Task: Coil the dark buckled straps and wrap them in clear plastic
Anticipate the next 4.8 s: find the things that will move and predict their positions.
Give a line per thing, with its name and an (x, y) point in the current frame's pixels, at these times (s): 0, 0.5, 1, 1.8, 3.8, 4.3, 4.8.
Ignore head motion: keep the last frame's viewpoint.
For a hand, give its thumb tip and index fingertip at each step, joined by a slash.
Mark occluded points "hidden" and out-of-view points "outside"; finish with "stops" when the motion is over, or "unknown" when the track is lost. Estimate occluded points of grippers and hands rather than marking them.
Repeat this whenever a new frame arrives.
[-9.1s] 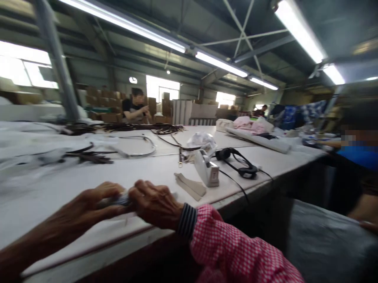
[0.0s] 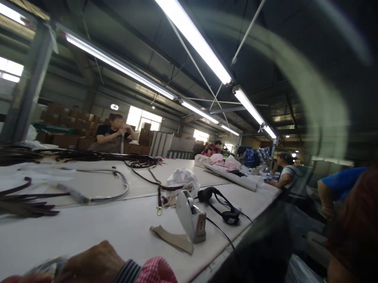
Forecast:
coiled dark strap in plastic wrap: (47, 270) (50, 265) (47, 279) (42, 274) hidden (111, 246) (99, 242)
right hand: outside outside outside outside (200, 207)/(200, 210) (205, 216)/(207, 220) (203, 220)/(210, 223)

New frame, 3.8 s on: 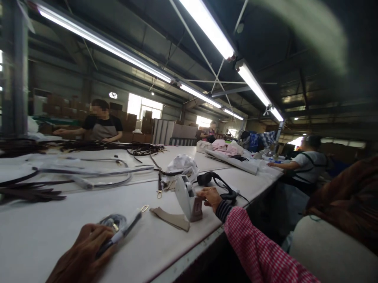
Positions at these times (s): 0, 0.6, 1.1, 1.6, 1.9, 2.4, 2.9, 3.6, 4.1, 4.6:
coiled dark strap in plastic wrap: hidden (112, 227) (97, 224) (95, 225) (95, 224) (97, 225) (89, 234) hidden hidden hidden
right hand: (197, 191)/(198, 194) (201, 199)/(204, 203) (199, 203)/(206, 205) (149, 217)/(159, 220) (96, 224)/(108, 228) (97, 228)/(108, 235) (97, 222)/(104, 236) (93, 239)/(80, 236) (84, 265)/(89, 231) (85, 264)/(91, 259)

